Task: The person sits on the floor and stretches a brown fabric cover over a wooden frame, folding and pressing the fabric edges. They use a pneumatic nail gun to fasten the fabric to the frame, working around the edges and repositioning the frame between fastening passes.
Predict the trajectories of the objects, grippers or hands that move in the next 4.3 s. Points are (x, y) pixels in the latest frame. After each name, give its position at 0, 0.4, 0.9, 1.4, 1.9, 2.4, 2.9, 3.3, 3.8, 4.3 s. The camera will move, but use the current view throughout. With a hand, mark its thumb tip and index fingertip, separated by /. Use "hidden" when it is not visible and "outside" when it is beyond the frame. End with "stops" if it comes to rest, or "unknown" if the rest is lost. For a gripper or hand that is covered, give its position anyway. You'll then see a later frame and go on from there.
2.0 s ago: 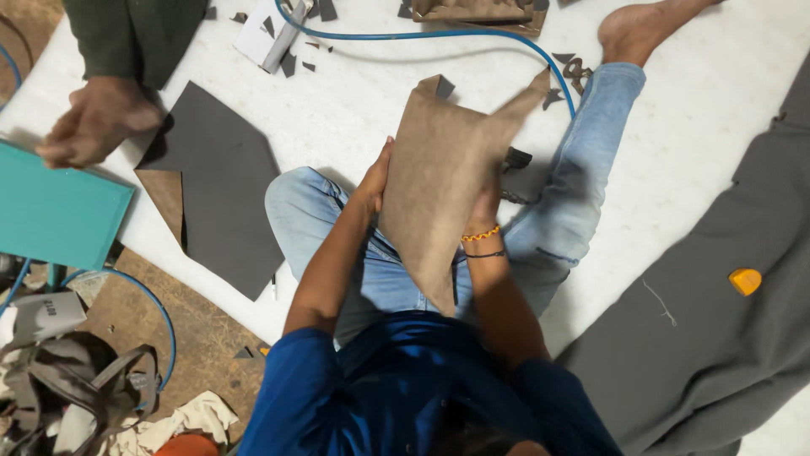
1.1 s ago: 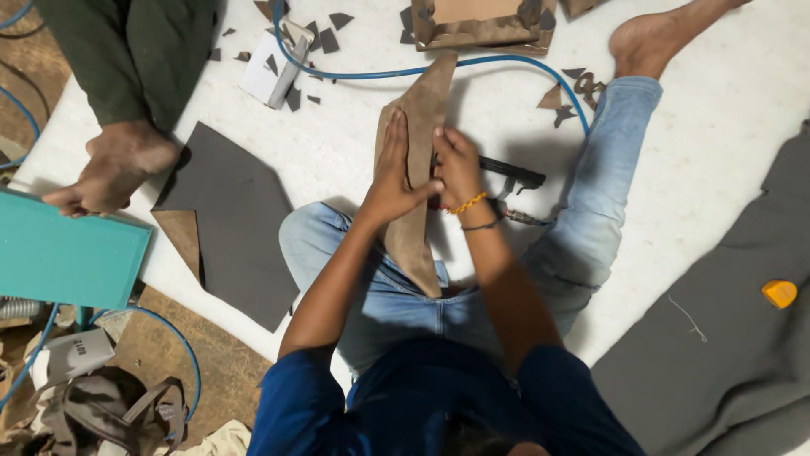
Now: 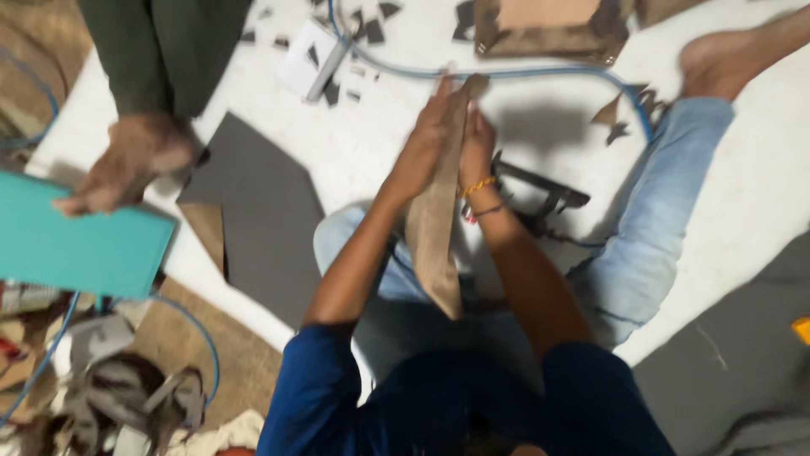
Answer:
wooden frame covered in brown fabric: (443, 184) (439, 185) (436, 190) (434, 195) (449, 186) (456, 198) (475, 227) (453, 220) (433, 215) (442, 197)
left hand: (442, 116)/(448, 73) (431, 103)/(439, 74) (459, 149)/(442, 93) (456, 148)/(445, 95) (485, 109)/(484, 109) (495, 146)/(476, 151) (490, 205)/(461, 211) (474, 124)/(437, 147) (397, 107)/(424, 122) (453, 215)/(429, 135)
right hand: (468, 92)/(448, 96) (467, 99)/(446, 103) (469, 112)/(449, 120) (464, 106)/(446, 110) (501, 111)/(493, 107) (524, 147)/(508, 164) (510, 195)/(500, 199) (463, 156)/(451, 171) (444, 119)/(434, 131) (472, 98)/(451, 115)

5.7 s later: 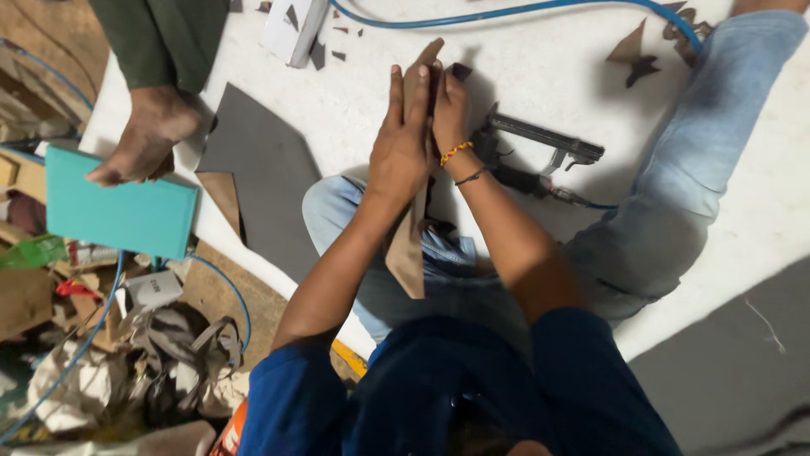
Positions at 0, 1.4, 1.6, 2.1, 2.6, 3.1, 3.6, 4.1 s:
wooden frame covered in brown fabric: (421, 171) (405, 162) (403, 164) (417, 160) (431, 157) (425, 159) (431, 164) (429, 165)
grey and red pneumatic nail gun: (525, 152) (456, 88) (451, 87) (526, 117) (531, 134) stops
left hand: (429, 125)/(419, 68) (378, 131)/(383, 82) (376, 136)/(380, 88) (412, 117)/(381, 66) (450, 205)/(398, 134) (402, 88)/(412, 74) (435, 155)/(426, 105) (416, 121)/(414, 77)
right hand: (433, 48)/(418, 72) (467, 119)/(468, 100) (463, 117)/(465, 104) (511, 147)/(510, 130) (453, 88)/(434, 93) (438, 80)/(427, 95) (451, 97)/(439, 109) (453, 102)/(438, 113)

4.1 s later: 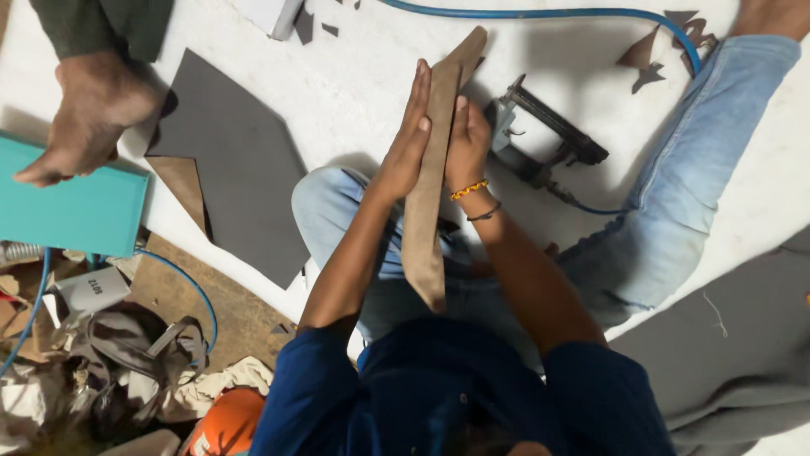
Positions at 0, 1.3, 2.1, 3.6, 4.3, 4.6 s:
wooden frame covered in brown fabric: (434, 165) (399, 147) (393, 151) (440, 159) (415, 161) (421, 160)
grey and red pneumatic nail gun: (534, 133) (527, 127) (457, 86) (531, 123) stops
left hand: (429, 119)/(425, 67) (372, 105)/(398, 44) (369, 127)/(386, 83) (451, 209)/(415, 136) (406, 131)/(397, 79) (421, 162)/(415, 102)
right hand: (463, 96)/(443, 105) (499, 157)/(507, 125) (465, 116)/(473, 103) (479, 110)/(461, 125) (440, 117)/(425, 126) (442, 113)/(428, 127)

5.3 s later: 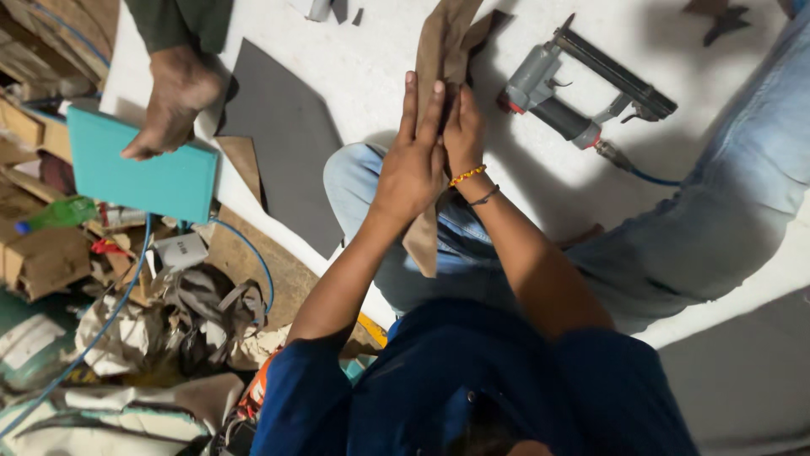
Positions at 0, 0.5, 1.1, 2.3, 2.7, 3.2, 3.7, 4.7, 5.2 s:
wooden frame covered in brown fabric: (440, 127) (432, 122) (414, 88) (408, 93) (447, 88) (480, 98) (497, 101) (497, 111) (502, 126)
grey and red pneumatic nail gun: (572, 91) (572, 91) (523, 87) (466, 91) (561, 92) (570, 103) stops
left hand: (437, 140)/(437, 83) (402, 138)/(419, 75) (389, 86)/(418, 38) (393, 84)/(383, 10) (451, 75)/(405, 1) (461, 98)/(459, 52) (461, 109)/(468, 67) (516, 153)/(487, 96) (484, 161)/(467, 104)
right hand: (452, 88)/(444, 85) (517, 132)/(543, 109) (520, 120)/(539, 78) (474, 117)/(483, 106) (544, 121)/(542, 110) (502, 98)/(479, 108) (526, 110)/(502, 116) (521, 139)/(509, 137) (531, 149)/(518, 138)

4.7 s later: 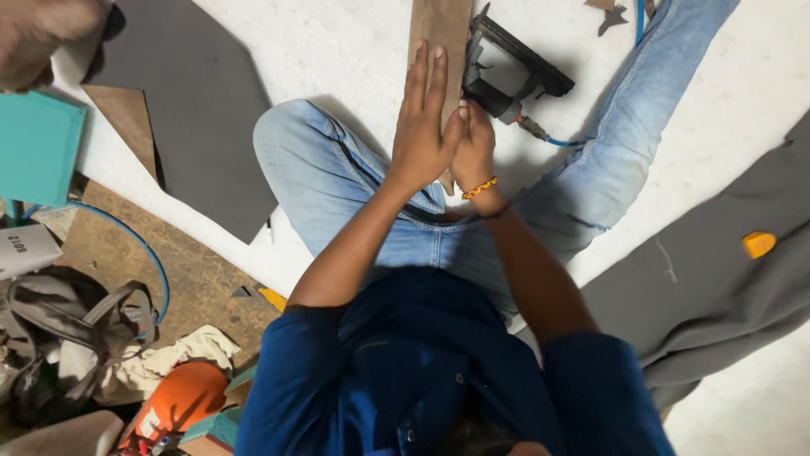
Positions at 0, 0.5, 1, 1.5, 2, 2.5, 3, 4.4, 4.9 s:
wooden frame covered in brown fabric: (443, 70) (449, 83) (430, 84) (409, 72) (400, 82) (401, 60) (400, 59) (450, 57) (454, 68)
grey and red pneumatic nail gun: (506, 70) (506, 70) (506, 70) (506, 70) (506, 70) (478, 107) (440, 160) (519, 76) (519, 76)
left hand: (464, 108)/(440, 47) (442, 109)/(423, 53) (387, 61)/(398, 22) (420, 148)/(387, 99) (388, 138)/(373, 111) (377, 119)/(363, 85) (385, 118)/(345, 83) (448, 167)/(421, 112) (433, 41)/(435, 1)
right hand: (461, 102)/(448, 102) (471, 112)/(456, 103) (449, 105)/(441, 89) (429, 121)/(414, 116) (436, 103)/(446, 99) (473, 135)/(485, 94) (446, 180)/(444, 151) (477, 63)/(445, 71) (477, 75)/(449, 75)

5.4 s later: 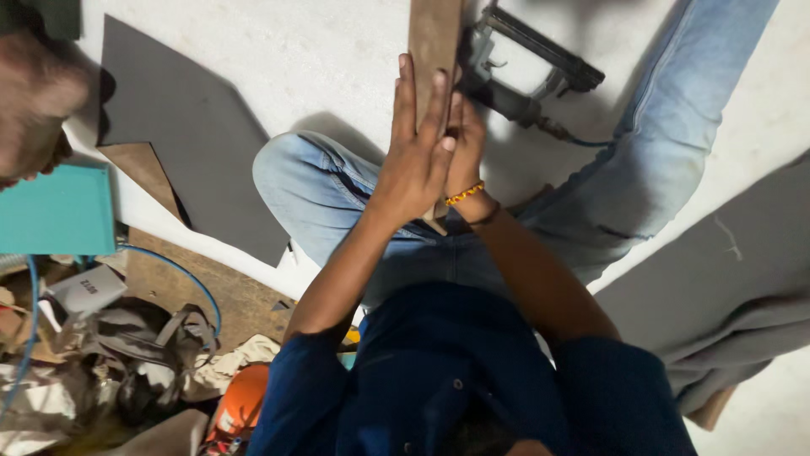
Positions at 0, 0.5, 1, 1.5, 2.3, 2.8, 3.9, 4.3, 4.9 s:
wooden frame covered in brown fabric: (435, 89) (421, 87) (408, 89) (430, 74) (439, 74) (426, 66) (401, 122) (409, 156) (412, 175)
left hand: (448, 135)/(435, 76) (428, 133)/(388, 69) (421, 138)/(354, 72) (441, 129)/(403, 66) (413, 66)/(402, 10) (437, 117)/(398, 50) (398, 170)/(405, 127) (398, 222)/(397, 208) (412, 259)/(423, 209)
right hand: (455, 103)/(434, 103) (425, 104)/(425, 101) (410, 101)/(407, 88) (446, 91)/(432, 85) (456, 79)/(445, 83) (437, 78)/(431, 85) (394, 184)/(397, 154) (427, 243)/(418, 222) (408, 257)/(423, 236)

